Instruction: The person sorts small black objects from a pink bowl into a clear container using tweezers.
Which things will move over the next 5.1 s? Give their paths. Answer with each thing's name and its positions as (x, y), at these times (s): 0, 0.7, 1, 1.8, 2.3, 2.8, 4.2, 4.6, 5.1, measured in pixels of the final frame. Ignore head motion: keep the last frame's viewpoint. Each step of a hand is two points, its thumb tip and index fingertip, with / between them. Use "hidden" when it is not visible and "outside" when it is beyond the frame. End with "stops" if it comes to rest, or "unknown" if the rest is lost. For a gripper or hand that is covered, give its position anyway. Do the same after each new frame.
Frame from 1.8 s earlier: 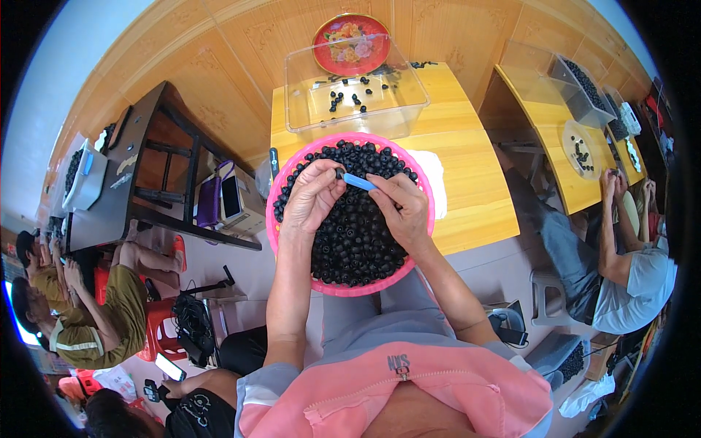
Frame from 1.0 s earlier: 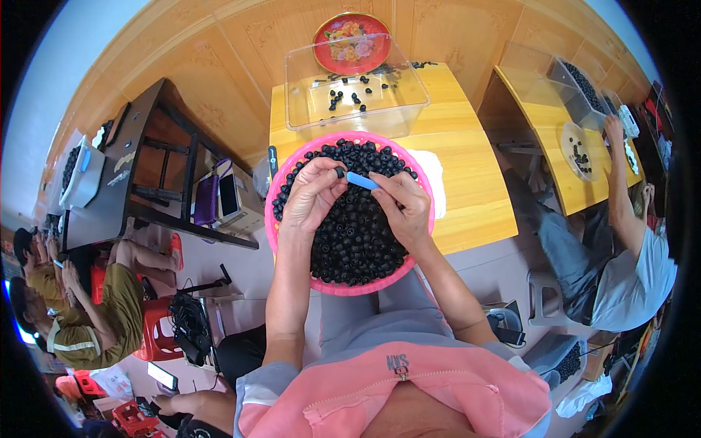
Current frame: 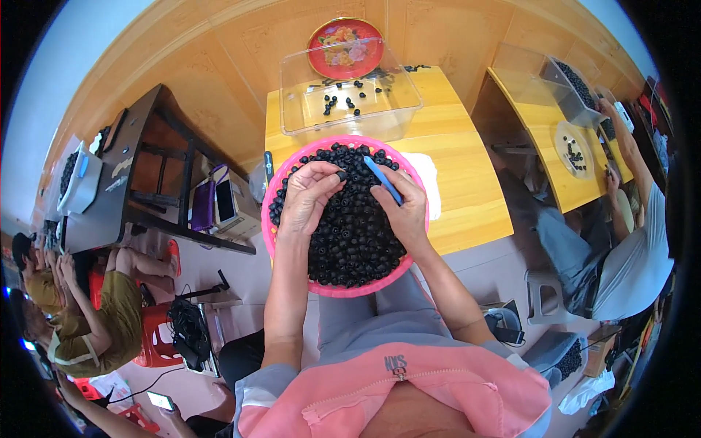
blue-handled small tool: (376, 171) (364, 204) (364, 203) (365, 205) (367, 206) (381, 199) (377, 200) (383, 203) (388, 195)
small black bead: (342, 175) (364, 186) (364, 185) (368, 186) (367, 193) (240, 186) (246, 170) hidden hidden
left hand: (334, 177)/(332, 167) (359, 190)/(355, 183) (360, 186)/(358, 182) (362, 187)/(359, 184) (359, 186)/(355, 181) (235, 189)/(231, 184) (244, 172)/(241, 167) (308, 83)/(303, 74) (324, 181)/(326, 170)
right hand: (373, 187)/(376, 168) (370, 198)/(372, 182) (370, 193)/(375, 184) (371, 195)/(377, 189) (371, 196)/(379, 192) (376, 193)/(382, 191) (375, 194)/(382, 192) (375, 195)/(382, 194) (380, 189)/(387, 189)

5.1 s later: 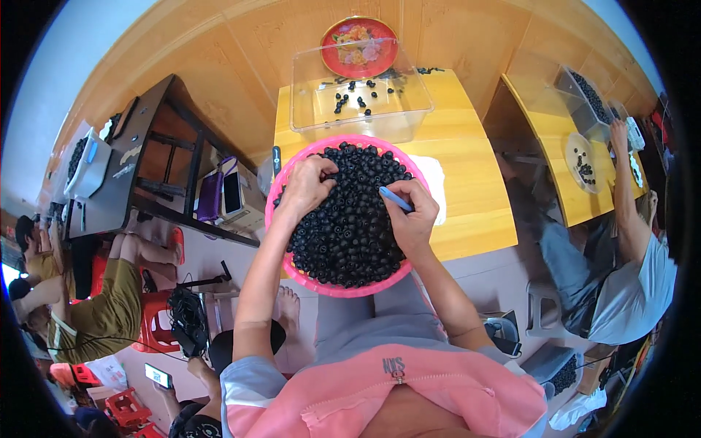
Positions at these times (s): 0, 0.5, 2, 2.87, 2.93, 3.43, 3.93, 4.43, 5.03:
blue-handled small tool: (392, 197) (385, 174) (359, 186) (357, 186) (354, 189) (355, 187) (354, 187) (365, 178) (365, 175)
small black bead: hidden (345, 169) (338, 176) (333, 178) (332, 176) (334, 178) (334, 179) (335, 178) (338, 174)
right hand: (384, 190)/(392, 190) (382, 188)/(387, 183) (374, 196)/(371, 181) (371, 196)/(369, 179) (369, 198)/(367, 181) (372, 196)/(369, 180) (372, 196)/(367, 180) (379, 189)/(377, 173) unknown

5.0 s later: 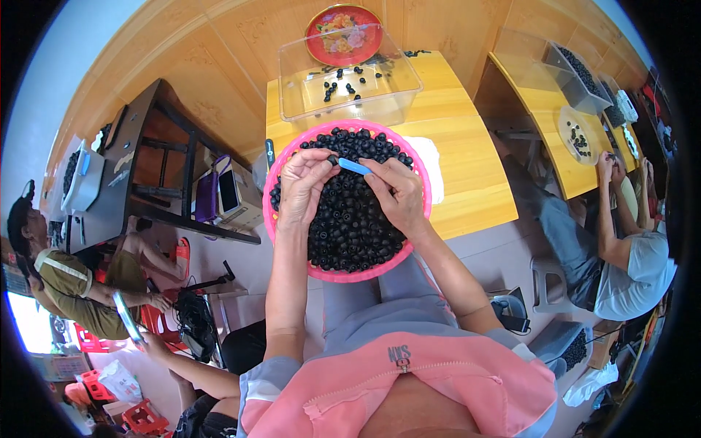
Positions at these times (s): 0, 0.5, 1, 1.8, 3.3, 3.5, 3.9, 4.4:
blue-handled small tool: (359, 159) (359, 158) (377, 146) (384, 145) (352, 167) (351, 169) (350, 170) (365, 152)
small black bead: (332, 160) (332, 161) (311, 143) hidden hidden hidden hidden hidden
left hand: (326, 163)/(324, 152) (326, 164)/(324, 154) (306, 143)/(311, 133) (338, 147)/(341, 139) (322, 160)/(324, 150) (322, 161)/(324, 152) (320, 163)/(323, 154) (321, 168)/(323, 161)

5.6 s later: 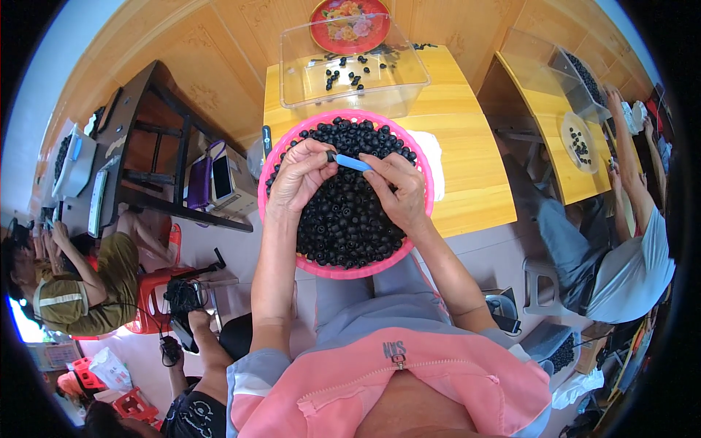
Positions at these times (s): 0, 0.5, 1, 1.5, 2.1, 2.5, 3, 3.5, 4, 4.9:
blue-handled small tool: (352, 163) (352, 165) (352, 164) (350, 163) (368, 146) (372, 145) (382, 139) (380, 141) (364, 153) (354, 161)
small black bead: (331, 157) (331, 156) (332, 157) (328, 158) (325, 151) (318, 142) hidden hidden hidden hidden
left hand: (322, 155)/(321, 148) (322, 155)/(320, 148) (323, 156)/(319, 149) (318, 157)/(317, 152) (316, 149)/(323, 140) (309, 138)/(315, 133) (309, 65)/(307, 58) (355, 147)/(347, 137) (323, 147)/(330, 136) (321, 150)/(328, 141)
right hand: (367, 173)/(366, 157) (368, 174)/(365, 158) (367, 175)/(365, 158) (368, 172)/(363, 154) (379, 157)/(378, 144) (383, 156)/(383, 145) (392, 154)/(391, 143) (389, 155)/(388, 144) (379, 163)/(376, 150) (369, 172)/(368, 157)

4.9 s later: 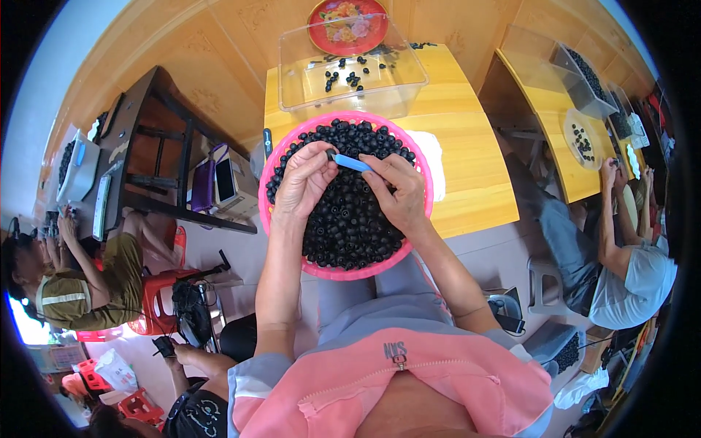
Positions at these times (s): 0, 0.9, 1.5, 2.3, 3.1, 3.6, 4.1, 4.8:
blue-handled small tool: (352, 163) (358, 156) (349, 166) (349, 165) (348, 165) (367, 148) (367, 148) (373, 144)
small black bead: (330, 154) (325, 156) (327, 158) (322, 157) (326, 157) (324, 154) (315, 150) hidden
left hand: (318, 153)/(325, 143) (316, 159)/(319, 150) (315, 155)/(317, 148) (312, 156)/(315, 149) (315, 155)/(318, 149) (314, 153)/(322, 142) (305, 148)/(313, 140) (309, 50)/(306, 47)
right hand: (366, 174)/(366, 158) (371, 168)/(371, 151) (366, 174)/(362, 156) (366, 173)/(364, 155) (362, 175)/(361, 157) (378, 160)/(377, 146) (378, 159)/(378, 146) (383, 158)/(382, 146)

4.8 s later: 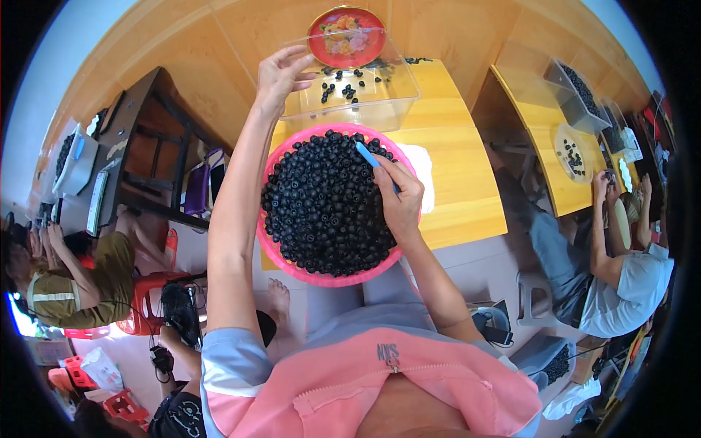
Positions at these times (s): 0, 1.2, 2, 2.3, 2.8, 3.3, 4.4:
blue-handled small tool: (367, 154) (352, 165) hidden hidden (346, 169) stops
small black bead: hidden (329, 151) (328, 157) (328, 158) (327, 160) (325, 166) (323, 164)
left hand: (309, 61)/(307, 57) (317, 148)/(326, 144) (317, 155)/(323, 147) (319, 158)/(323, 149) (318, 159)/(321, 151) (315, 166)/(319, 159) (315, 165)/(316, 156)

